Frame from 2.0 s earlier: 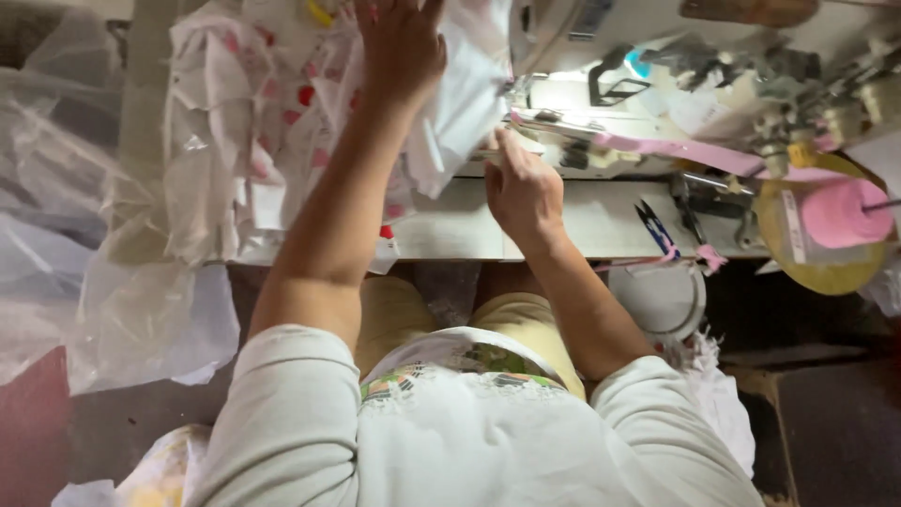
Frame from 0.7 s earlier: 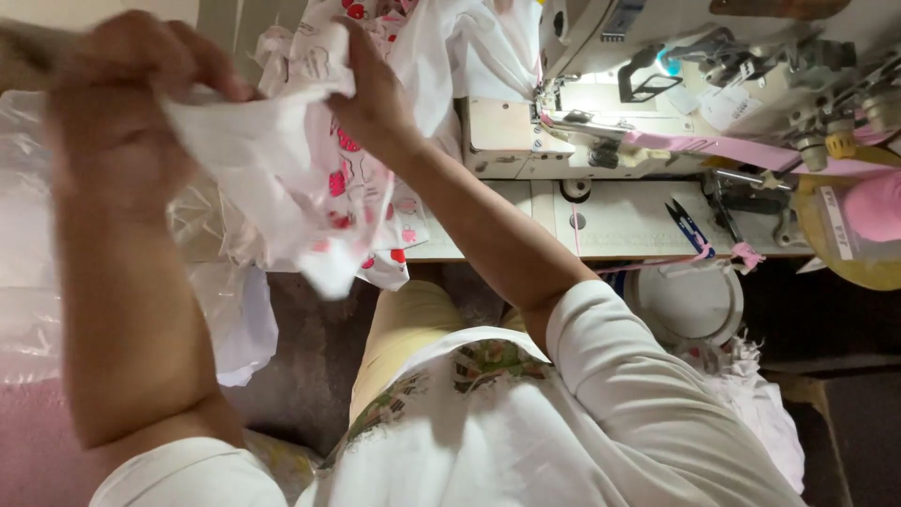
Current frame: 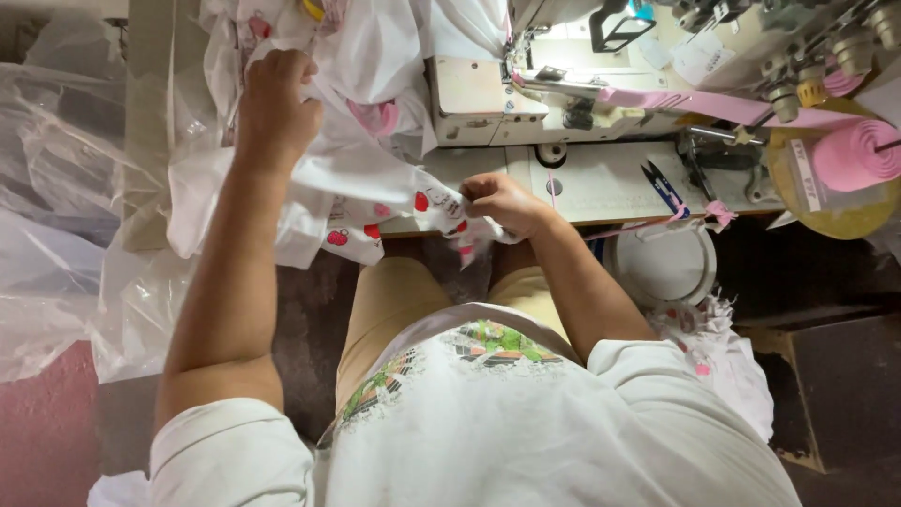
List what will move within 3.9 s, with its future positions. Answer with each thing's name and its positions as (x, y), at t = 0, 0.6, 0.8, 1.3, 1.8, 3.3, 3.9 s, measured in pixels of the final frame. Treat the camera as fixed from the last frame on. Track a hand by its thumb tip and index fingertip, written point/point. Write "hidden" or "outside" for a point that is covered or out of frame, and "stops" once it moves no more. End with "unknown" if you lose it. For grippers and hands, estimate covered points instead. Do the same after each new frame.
white fruit-print garment piece: (331, 183) (410, 159) (462, 170) (486, 189) (497, 146) stops
left hand: (299, 101)/(311, 73) (398, 55)/(405, 60) (475, 97)/(484, 91) (494, 124)/(504, 89) (469, 144)/(471, 124) (459, 232)/(475, 220) (438, 193)/(464, 185)
right hand: (467, 216)/(467, 213) (459, 227)/(447, 220) (492, 198)/(489, 196) (510, 221)/(514, 232) (524, 194)/(523, 210) (627, 162)/(622, 158) (518, 165)/(510, 181)

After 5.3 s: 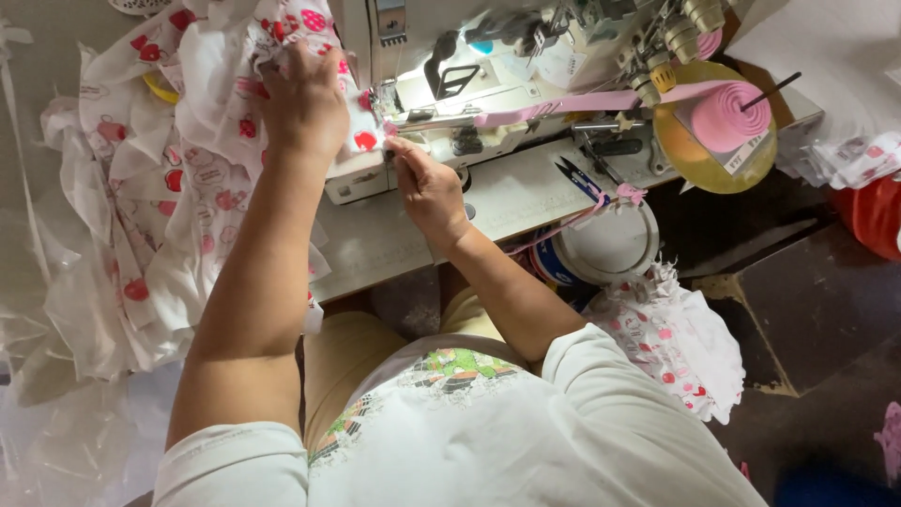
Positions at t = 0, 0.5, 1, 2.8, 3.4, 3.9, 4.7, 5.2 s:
white fruit-print garment piece: (310, 63) (346, 227) (410, 229) (385, 228) (386, 219) (386, 208) (365, 187) (375, 194)
left hand: (327, 91)/(333, 51) (356, 231)/(343, 189) (349, 335)/(342, 336) (332, 138)/(362, 133) (376, 168)/(374, 125) (372, 183)/(379, 171) (334, 98)/(331, 49) (353, 250)/(356, 249)
right hand: (398, 161)/(389, 140) (404, 228)/(378, 207) (485, 201)/(488, 207) (432, 202)/(433, 206) (438, 202)/(441, 208) (438, 197)/(443, 201) (412, 212)/(417, 223) (421, 195)/(431, 187)

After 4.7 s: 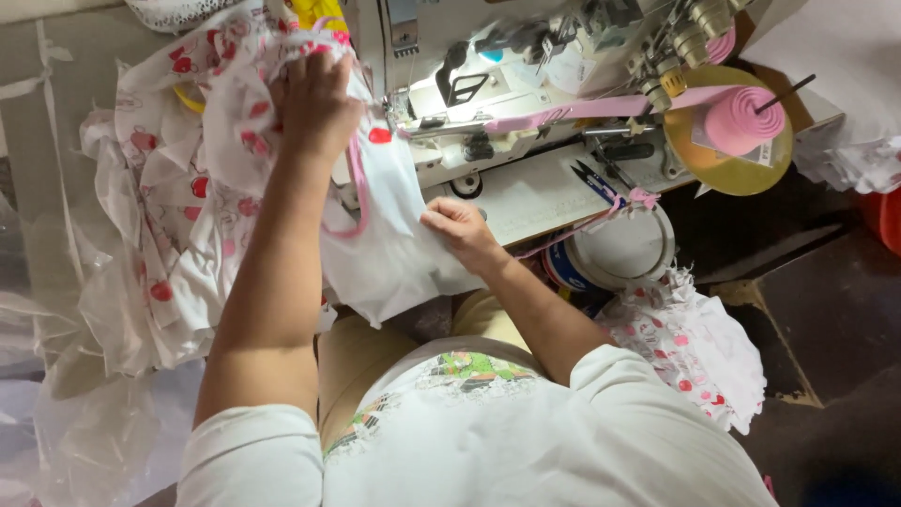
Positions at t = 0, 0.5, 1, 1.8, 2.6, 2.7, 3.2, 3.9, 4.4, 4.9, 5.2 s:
white fruit-print garment piece: (377, 190) (386, 198) (352, 181) (268, 149) (217, 135) stops
white fruit-print garment piece: hidden hidden hidden (186, 245) (115, 199) (91, 218) (158, 312) (381, 270) (396, 248) (382, 208) (369, 158)
left hand: (349, 104)/(347, 58) (366, 252)/(369, 251) (319, 187)/(333, 185) (228, 279)/(220, 256) (4, 197)/outside outside (66, 187)/(48, 144) (383, 185)/(399, 162) (407, 175)/(398, 136) (333, 219)/(320, 197) (319, 124)/(297, 105)
right hand: (423, 215)/(429, 226) (432, 199)/(442, 191) (432, 183)/(427, 165) (308, 220)/(308, 217) (145, 171)/(157, 117) (108, 181)/(110, 86) (312, 380)/(237, 345) (440, 277)/(443, 282) (461, 250)/(462, 259) (447, 241)/(450, 254) (437, 233)/(439, 246)

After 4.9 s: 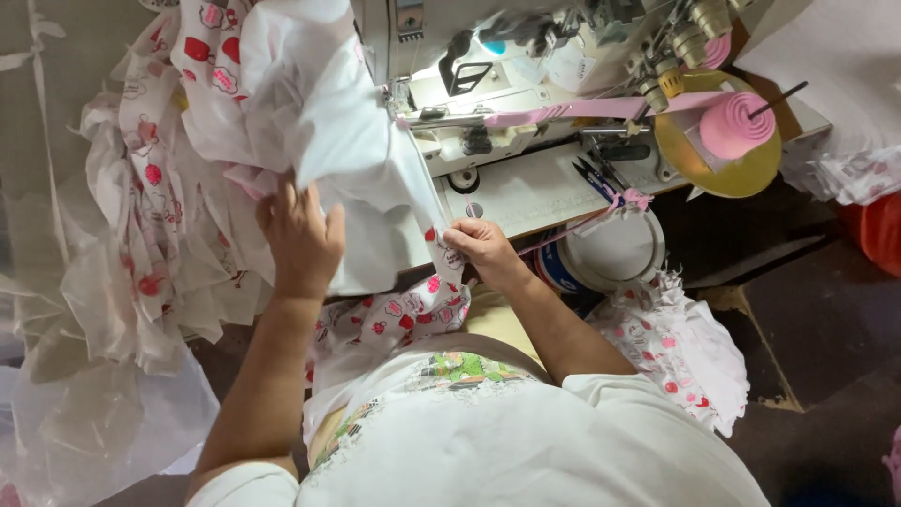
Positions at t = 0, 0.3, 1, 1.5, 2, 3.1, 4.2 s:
white fruit-print garment piece: (380, 197) (369, 147) (397, 166) (406, 185) (382, 195) (334, 96) (463, 201)
left hand: (331, 207)/(319, 185) (320, 111)/(298, 92) (405, 280)/(417, 268) (405, 269)/(410, 255) (337, 216)/(348, 203) (364, 109)/(363, 75) (373, 312)/(373, 313)
right hand: (444, 232)/(447, 245) (434, 223)/(436, 236) (433, 239)/(429, 225) (443, 170)/(440, 177) (429, 197)/(426, 212) (414, 166)/(405, 150) (536, 207)/(529, 210)

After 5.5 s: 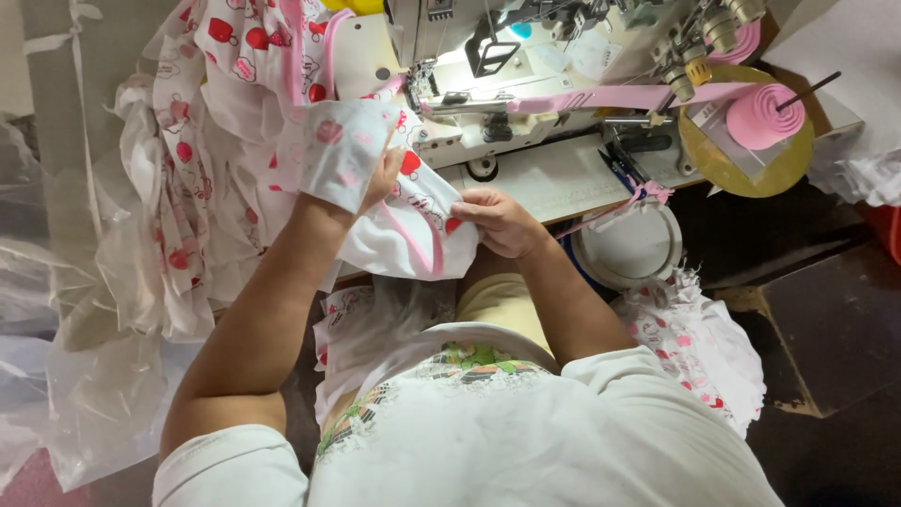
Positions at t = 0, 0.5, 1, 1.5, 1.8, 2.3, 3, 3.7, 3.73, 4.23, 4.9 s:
white fruit-print garment piece: (401, 204) (410, 189) (409, 168) (397, 145) (397, 153) (385, 135) (383, 129) (309, 100) (313, 102) (333, 63) (297, 138)
white fruit-print garment piece: hidden hidden hidden hidden hidden hidden hidden (168, 215) (168, 215) (194, 197) (119, 215)
left hand: (380, 153)/(379, 144) (400, 117)/(386, 96) (391, 124)/(387, 78) (388, 123)/(388, 87) (390, 250)/(394, 247) (368, 192)/(378, 188) (368, 185)/(375, 179) (264, 148)/(256, 111) (249, 174)/(240, 133) (137, 182)/(127, 172) outside
right hand: (452, 210)/(436, 211) (485, 175)/(480, 186) (457, 202)/(455, 211) (442, 204)/(435, 189) (455, 209)/(451, 166) (449, 168)/(439, 145) (446, 160)/(452, 135) (402, 159)/(387, 147) (385, 170)/(368, 162) (301, 155)/(296, 126) (141, 149)/(126, 100)

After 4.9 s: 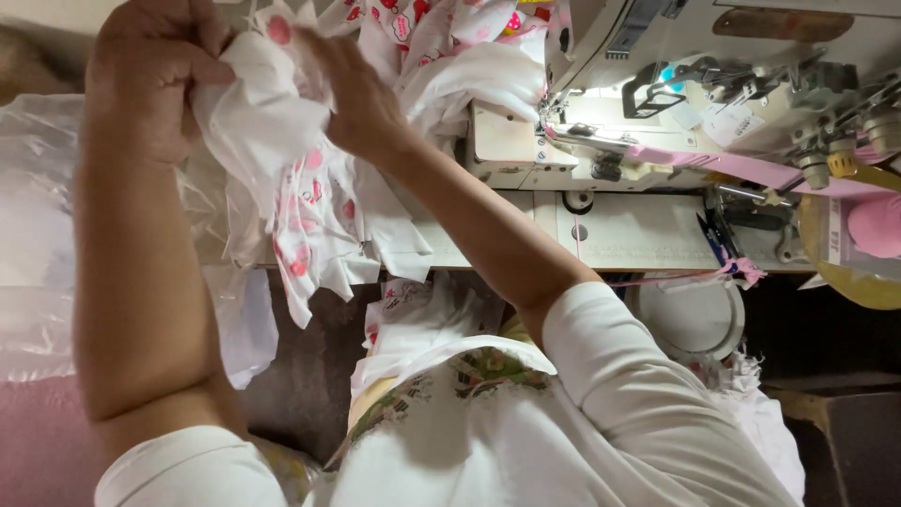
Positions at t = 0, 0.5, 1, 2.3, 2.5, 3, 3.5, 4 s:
white fruit-print garment piece: (289, 148) (249, 108) (280, 63) (430, 242) (433, 243) (493, 192) (520, 202) (512, 157)
left hand: (216, 84)/(194, 55) (184, 133)/(160, 94) (88, 99)/(76, 74) (393, 209)/(411, 197) (403, 175)/(409, 178) (504, 136)/(524, 136) (542, 164)/(547, 126) (437, 198)/(446, 181)

